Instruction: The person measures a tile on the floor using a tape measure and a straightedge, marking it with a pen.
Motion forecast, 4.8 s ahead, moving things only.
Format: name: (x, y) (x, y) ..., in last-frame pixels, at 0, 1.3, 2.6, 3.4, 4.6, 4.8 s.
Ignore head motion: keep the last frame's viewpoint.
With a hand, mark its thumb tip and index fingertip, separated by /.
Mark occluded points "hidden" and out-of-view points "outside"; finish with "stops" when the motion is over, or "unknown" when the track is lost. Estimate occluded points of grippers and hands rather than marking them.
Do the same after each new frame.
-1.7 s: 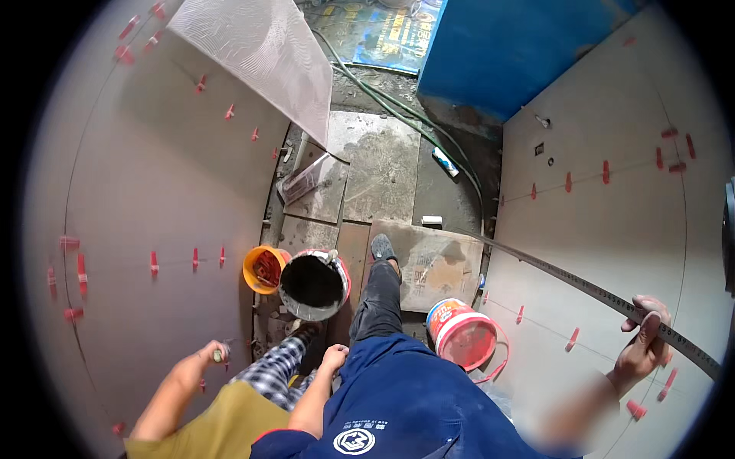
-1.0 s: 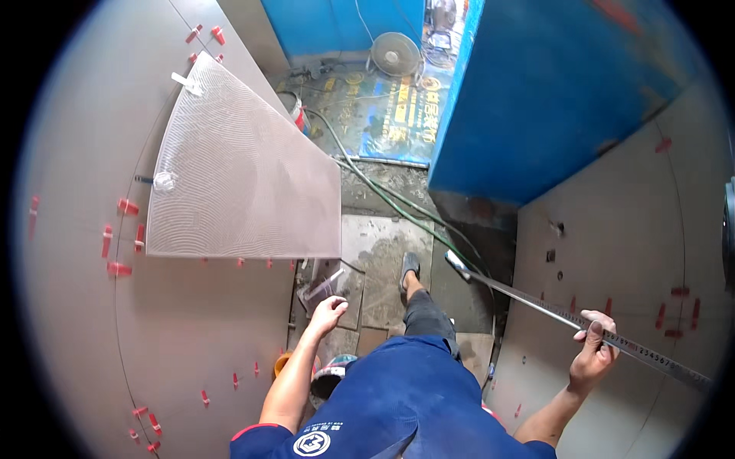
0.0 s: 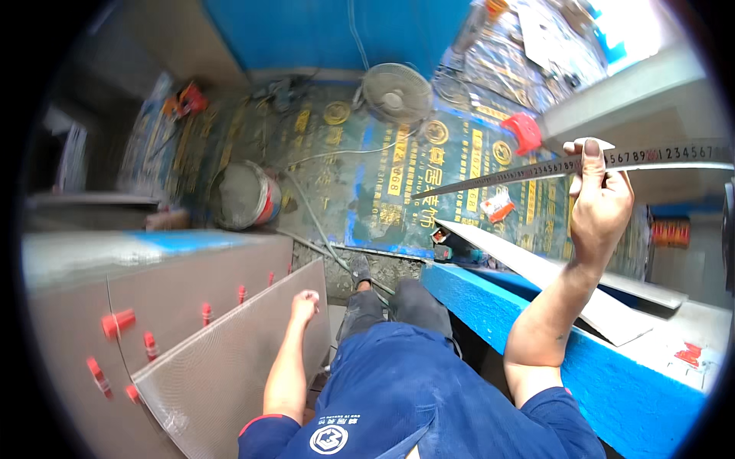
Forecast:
long steel ruler: (580, 164) (645, 126) (645, 80) outside outside outside
left hand: (320, 298)/(322, 298) (419, 104)/(415, 108) (510, 70)/(508, 74) (501, 157)/(499, 163) (419, 391)/(419, 388) (443, 388)/(444, 382)
right hand: (590, 145)/(575, 149) (651, 123)/(644, 128) (651, 81)/(642, 85) outside outside (338, 450)/(332, 447)

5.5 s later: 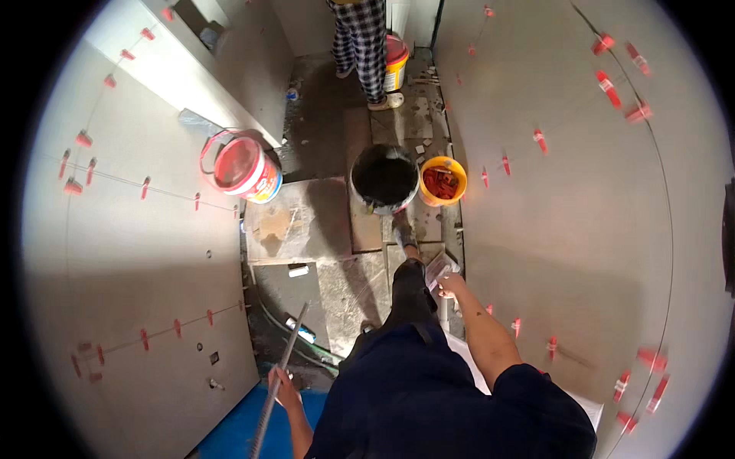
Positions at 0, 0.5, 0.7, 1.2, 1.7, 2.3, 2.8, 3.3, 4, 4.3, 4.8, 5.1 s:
long steel ruler: (273, 390) (321, 391) (332, 395) outside (465, 453) outside outside outside outside outside outside outside
white marker pen: hidden (439, 174) hidden hidden hidden (312, 347) (334, 412) (354, 457) outside outside outside hidden
left hand: (278, 369)/(277, 365) (286, 410)/(300, 416) (298, 418)/(310, 419) outside (434, 447)/(436, 436) (432, 452)/(435, 443) outside outside outside outside outside outside
right hand: (437, 284)/(441, 285) (440, 189)/(444, 185) (442, 191)/(443, 188) (452, 183)/(456, 176) (424, 216)/(431, 215) (315, 354)/(317, 351) (341, 377)/(338, 366) outside/(361, 458) outside outside outside outside

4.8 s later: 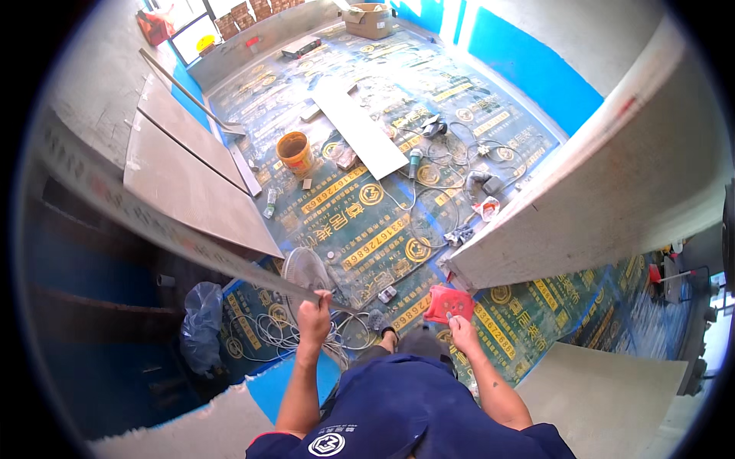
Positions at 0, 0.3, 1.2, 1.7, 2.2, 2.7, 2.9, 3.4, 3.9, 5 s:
long steel ruler: (195, 247) (195, 181) (190, 91) (228, 63) (256, 46) (265, 50) (272, 48) (296, 38) (286, 17) (349, 31)
white marker pen: (450, 317) hidden hidden (385, 112) (388, 140) (352, 103) (340, 102) (330, 125) (343, 114) (292, 52)
left hand: (327, 293)/(326, 295) (272, 205)/(273, 210) (239, 89)/(242, 93) (256, 66)/(260, 70) (270, 48)/(273, 54) (280, 53)/(280, 58) (282, 49)/(283, 53) (307, 45)/(308, 48) (296, 37)/(296, 39) (289, 45)/(289, 47)
right hand: (454, 317)/(453, 320) (456, 258)/(456, 264) (406, 151)/(411, 157) (384, 112)/(385, 118) (388, 136)/(386, 145) (352, 100)/(354, 106) (339, 100)/(340, 107) (332, 120)/(324, 130) (342, 110)/(339, 119) (290, 48)/(290, 56)

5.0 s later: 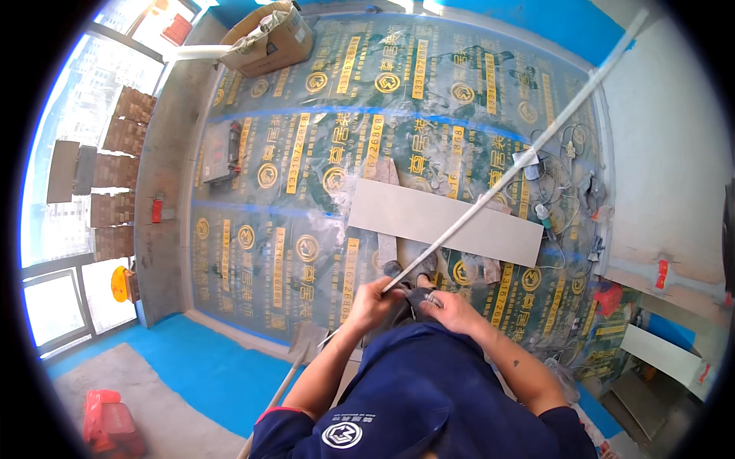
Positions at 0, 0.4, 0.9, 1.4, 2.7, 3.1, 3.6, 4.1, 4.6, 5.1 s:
long steel ruler: (505, 180) (359, 158) (380, 154) (291, 173) (369, 178) (330, 211) (335, 204) (330, 196) (331, 191) (331, 190)
white marker pen: (427, 298) (411, 253) (365, 242) (397, 224) (412, 228) (389, 231) (402, 220) (393, 207) (413, 212) (423, 206)
left hand: (402, 292)/(401, 292) (361, 271)/(368, 271) (334, 241)/(337, 240) (297, 172)/(302, 174) (358, 232)/(350, 217) (346, 216)/(347, 205) (341, 207)/(341, 206) (351, 202)/(353, 200) (353, 195)/(356, 195) (352, 194)/(356, 194)
right hand: (424, 302)/(431, 305) (423, 242)/(410, 251) (375, 236)/(366, 243) (404, 214)/(397, 220) (406, 230)/(408, 232) (385, 233)/(386, 233) (397, 222)/(400, 221) (387, 210)/(393, 206) (410, 207)/(413, 205) (421, 208)/(419, 203)

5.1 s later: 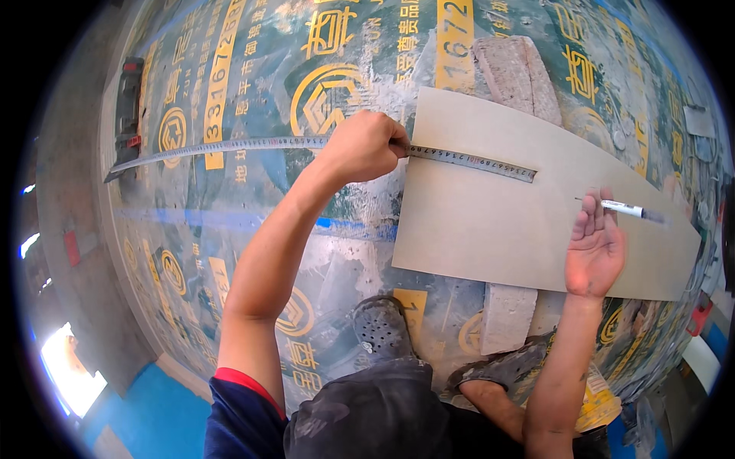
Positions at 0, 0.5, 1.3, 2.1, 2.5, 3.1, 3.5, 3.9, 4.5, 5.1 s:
long steel ruler: (316, 142) (318, 142) (356, 145) (352, 148) (325, 247) (314, 237) (315, 237) (321, 236) (344, 243) (325, 269)
white marker pen: (622, 208) (568, 238) (543, 231) (545, 238) (564, 274) (519, 326) (514, 326) (512, 325) (504, 324) (586, 303)
left hand: (390, 151)/(402, 148) (393, 149)/(403, 146) (385, 149)/(391, 149) (380, 154)/(390, 153) (368, 249)/(375, 246) (380, 251)/(386, 247) (379, 251)/(387, 248) (376, 250)/(384, 248) (368, 250)/(376, 246) (369, 287)/(378, 285)
right hand: (619, 216)/(601, 190) (576, 216)/(559, 200) (536, 206)/(539, 196) (541, 212)/(544, 200) (560, 249)/(571, 234) (506, 317)/(520, 294) (504, 316)/(516, 294) (496, 316)/(510, 294) (492, 309)/(505, 289) (569, 286)/(582, 265)

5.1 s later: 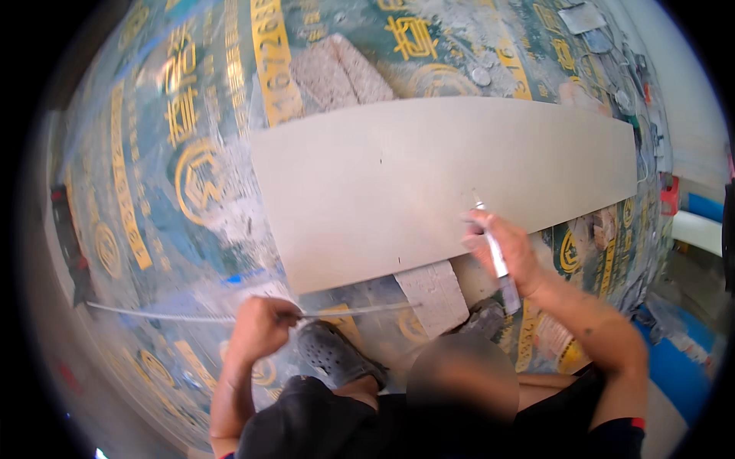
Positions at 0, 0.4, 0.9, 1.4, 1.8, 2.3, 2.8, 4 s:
long steel ruler: (247, 318) (225, 149) outside (356, 21) (352, 15) (347, 1) (354, 16) (346, 4)
white marker pen: (495, 252) (577, 203) (531, 192) (430, 201) (384, 177) (381, 166) (377, 168) (390, 178)
left hand: (289, 319)/(296, 315) (287, 173)/(302, 169) (353, 31)/(353, 35) (359, 70)/(355, 76) (355, 66)/(355, 70) (350, 61)/(350, 60) (356, 105)/(363, 98) (358, 108)/(360, 112)
right hand: (469, 244)/(471, 219) (560, 185)/(560, 174) (520, 173)/(522, 160) (418, 189)/(433, 177) (376, 172)/(390, 163) (382, 157)/(392, 154) (381, 160)/(390, 155) (379, 160)/(406, 158)

